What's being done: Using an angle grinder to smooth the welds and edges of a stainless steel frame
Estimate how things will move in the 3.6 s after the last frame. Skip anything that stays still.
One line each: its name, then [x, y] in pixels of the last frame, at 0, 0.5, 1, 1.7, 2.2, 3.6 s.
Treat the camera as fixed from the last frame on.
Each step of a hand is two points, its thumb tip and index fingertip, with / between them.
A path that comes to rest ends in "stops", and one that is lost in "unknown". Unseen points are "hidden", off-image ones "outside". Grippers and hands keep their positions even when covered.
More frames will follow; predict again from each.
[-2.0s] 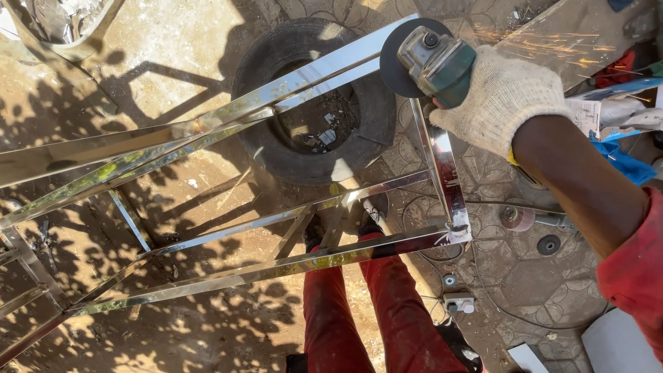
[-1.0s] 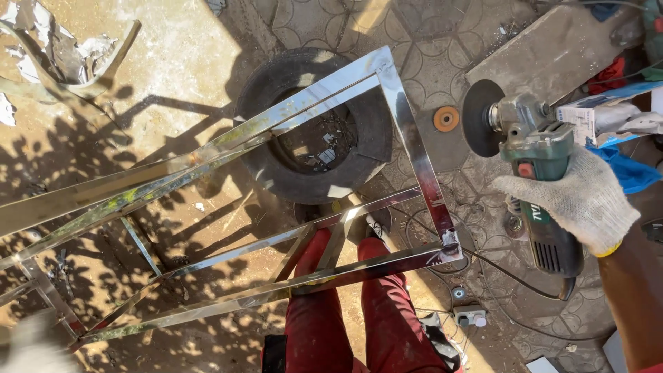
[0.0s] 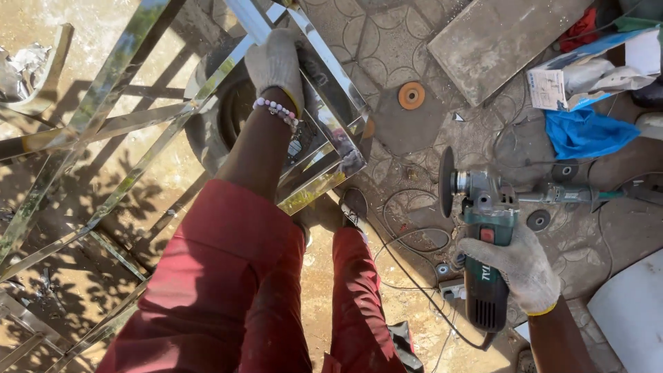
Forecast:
green angle grinder: [487, 228] [460, 217] [453, 180] [432, 184] [451, 195] [408, 161]
stainless steel frame: [155, 150] [168, 152] [201, 113] [222, 123] [223, 115] [224, 111]
left hand: [296, 48]/[290, 38] [283, 36]/[255, 29] [268, 30]/[265, 51] [256, 26]/[261, 49] [260, 17]/[259, 43] [262, 12]/[255, 46]
right hand: [461, 241]/[466, 237] [445, 237]/[447, 203] [442, 205]/[449, 190] [420, 213]/[432, 195] [444, 220]/[441, 202] [402, 183]/[406, 161]

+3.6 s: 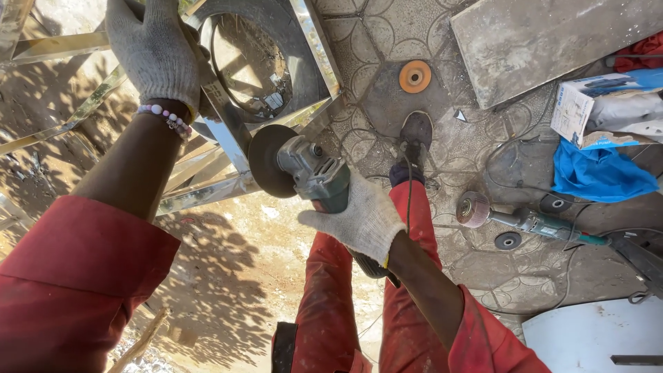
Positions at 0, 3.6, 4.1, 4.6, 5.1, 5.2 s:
green angle grinder: [325, 189] [387, 113] [388, 131] [384, 128] stops
stainless steel frame: [119, 88] hidden [206, 94] [202, 90] [199, 81] [197, 76]
right hand: [303, 216]/[330, 185] [361, 125]/[381, 111] [366, 136]/[379, 136] [362, 130]/[369, 128] stops

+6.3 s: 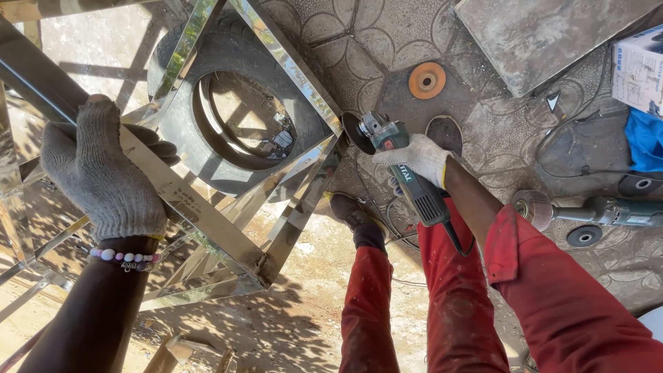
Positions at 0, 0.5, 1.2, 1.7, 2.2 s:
green angle grinder: [399, 152] [395, 151] [410, 179] [439, 255] [397, 372]
stainless steel frame: [161, 178] [165, 184] [122, 186] [36, 326] [135, 288]
left hand: [98, 101]/[104, 119] [98, 105]/[104, 118] [107, 106]/[106, 116] [96, 257]/[127, 209] [189, 308]/[154, 296]
right hand: [373, 160]/[381, 156] [370, 160]/[379, 156] [389, 172]/[390, 180] [427, 243]/[418, 238] outside/[385, 344]

